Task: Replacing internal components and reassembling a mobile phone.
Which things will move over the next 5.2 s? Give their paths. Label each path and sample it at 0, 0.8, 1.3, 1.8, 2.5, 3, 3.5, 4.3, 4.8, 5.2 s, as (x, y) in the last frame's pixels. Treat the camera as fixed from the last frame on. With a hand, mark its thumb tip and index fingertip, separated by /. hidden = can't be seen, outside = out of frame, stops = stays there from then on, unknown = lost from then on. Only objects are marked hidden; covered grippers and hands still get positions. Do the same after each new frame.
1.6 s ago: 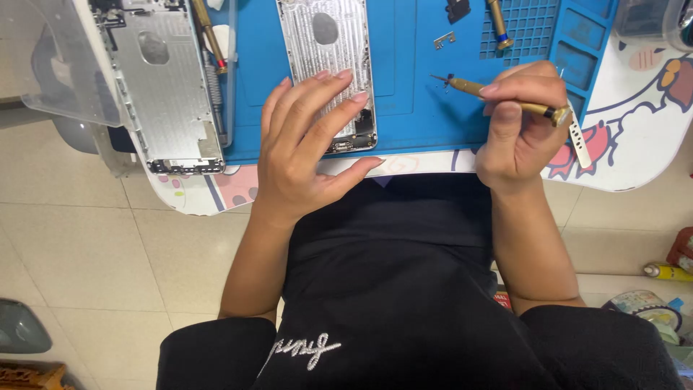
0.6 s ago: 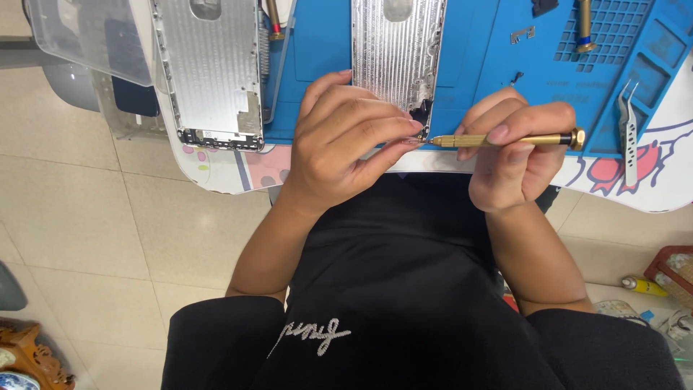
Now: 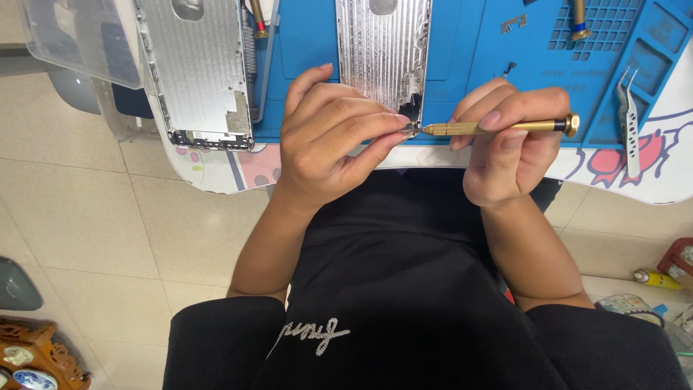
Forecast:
gold precision screwdriver with black collar: (493, 128) (493, 127) (493, 128) (489, 128) (455, 140) (441, 143) (432, 149) (394, 158) (386, 161) (400, 166)
left hand: (407, 137)/(400, 126) (405, 139)/(400, 129) (405, 140)/(400, 132) (409, 150)/(396, 116) (350, 144)/(371, 94) (344, 156)/(377, 101) (348, 150)/(379, 99) (347, 156)/(377, 111) (354, 155)/(379, 111) (357, 152)/(378, 112)
right hand: (512, 131)/(499, 117) (509, 129)/(496, 118) (509, 129)/(495, 118) (507, 128)/(495, 118) (461, 153)/(451, 129) (430, 148)/(429, 131) (405, 140)/(417, 139) (396, 168)/(412, 164) (390, 173)/(415, 186) (391, 175)/(410, 165)

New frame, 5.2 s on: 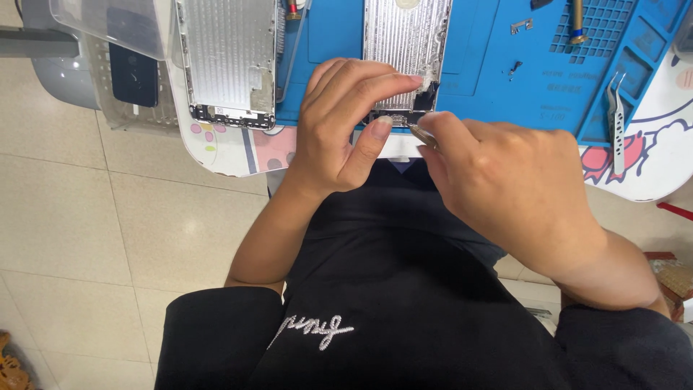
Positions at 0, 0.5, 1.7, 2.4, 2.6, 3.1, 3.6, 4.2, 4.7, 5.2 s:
gold precision screwdriver with black collar: (428, 139) (432, 142) (424, 143) (596, 177) (649, 164) (598, 79) (567, 69) (557, 65) stops
left hand: (390, 121)/(410, 85) (392, 118)/(412, 81) (396, 114)/(413, 79) (403, 106)/(414, 72) (406, 101)/(414, 71) (407, 94)/(412, 63) (402, 94)/(411, 62) stops
right hand: (419, 147)/(438, 138) (423, 146)/(453, 151) (421, 150)/(443, 154) (582, 175)/(591, 158) (627, 162)/(649, 153) (567, 60)/(566, 54) (541, 52)/(556, 38) (537, 52)/(546, 57) (538, 58)/(544, 52) (553, 61)/(549, 58)

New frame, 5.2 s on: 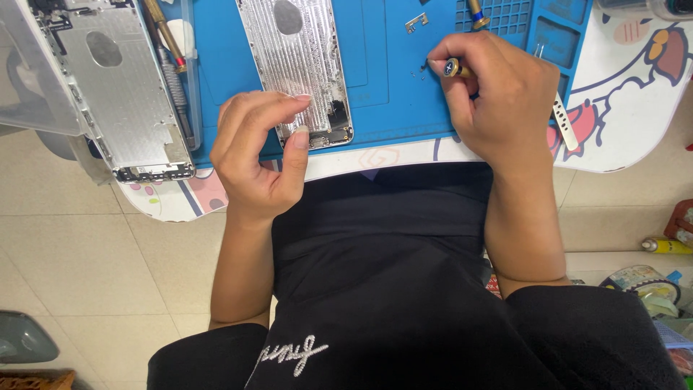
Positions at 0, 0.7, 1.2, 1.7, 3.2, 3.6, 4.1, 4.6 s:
gold precision screwdriver with black collar: (457, 69) (478, 80) (397, 157) (389, 155) (394, 175) (395, 170) (399, 175) (399, 167)
tiny black phone bracket: (426, 64) (440, 73) (363, 157) hidden (357, 174) (361, 168) (363, 183) (362, 176)
left hand: (302, 129)/(300, 106) (276, 139)/(264, 96) (352, 184)/(335, 164) (340, 174)/(329, 164) (350, 197)/(336, 177) (328, 189)/(319, 173) (353, 197)/(342, 186) (353, 186)/(337, 184)
right hand: (454, 64)/(442, 65) (451, 68)/(458, 75) (369, 149)/(369, 145) (358, 154)/(352, 134) (358, 172)/(365, 164) (361, 167)/(366, 159) (366, 181)/(367, 175) (367, 174)/(367, 172)

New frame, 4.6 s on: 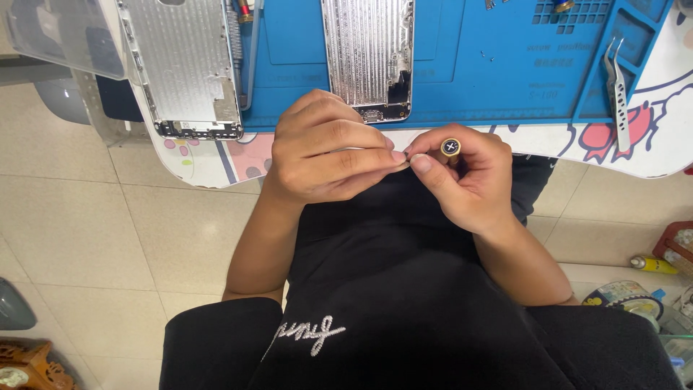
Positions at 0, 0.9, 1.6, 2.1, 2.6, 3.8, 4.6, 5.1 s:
gold precision screwdriver with black collar: (449, 152) (439, 158) (450, 153) (458, 148) (449, 144) (393, 131) (379, 139) (416, 137)
tiny black phone bracket: (407, 158) hidden hidden (403, 158) (400, 155) (368, 132) (362, 127) hidden
left hand: (409, 164)/(397, 159) (407, 187)/(408, 166) (404, 177)/(401, 169) (400, 164)/(398, 154) (397, 161)/(394, 152) (367, 144)/(355, 120) (348, 151)/(360, 132) (351, 141)/(363, 123)
right hand: (415, 156)/(414, 155) (408, 174)/(405, 170) (415, 171)/(415, 166) (416, 159)/(415, 154) (408, 155)/(409, 155) (376, 128)/(381, 123) (379, 132)/(373, 125) (392, 137)/(387, 114)

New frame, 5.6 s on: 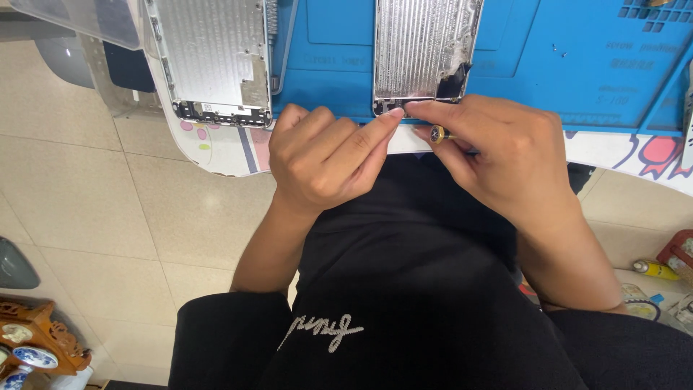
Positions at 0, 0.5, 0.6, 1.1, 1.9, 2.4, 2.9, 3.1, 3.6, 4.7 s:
gold precision screwdriver with black collar: (444, 135) (441, 136) (443, 136) (447, 130) (460, 125) (468, 121) (599, 159) (666, 115) (665, 77) (546, 114)
left hand: (388, 118)/(395, 109) (388, 118)/(395, 109) (388, 119)/(393, 109) (389, 117)/(396, 108) (385, 117)/(397, 107) (382, 122)/(392, 97) (386, 117)/(390, 86) (384, 117)/(388, 86) (388, 111)/(389, 80) (407, 132)/(392, 94)
right hand: (423, 131)/(412, 103) (432, 131)/(411, 110) (433, 132)/(412, 112) (426, 129)/(410, 110) (415, 128)/(414, 91) (422, 121)/(430, 90) (604, 130)/(542, 111) outside/(616, 100) outside/(636, 75) (550, 111)/(537, 101)

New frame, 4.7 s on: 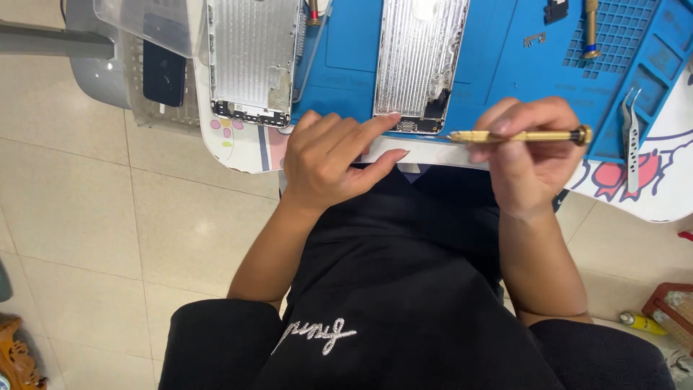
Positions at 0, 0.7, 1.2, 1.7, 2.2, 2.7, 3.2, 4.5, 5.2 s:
gold precision screwdriver with black collar: (511, 136) (467, 127) (465, 126) (466, 126) (476, 122) (471, 122) (471, 121) (487, 117) (461, 133)
left hand: (403, 147)/(393, 114) (394, 148)/(381, 137) (393, 142)/(380, 137) (390, 139)/(379, 139) (393, 138)/(384, 138) (394, 140)/(385, 137) (395, 138)/(386, 136) (405, 148)/(388, 137) (404, 145)/(405, 129)
right hand: (513, 133)/(505, 128) (469, 122)/(459, 119) (464, 122)/(456, 119) (466, 119)/(457, 116) (482, 114)/(469, 111) (475, 115)/(462, 112) (471, 115)/(462, 113) (491, 114)/(478, 112) (447, 135)/(448, 123)

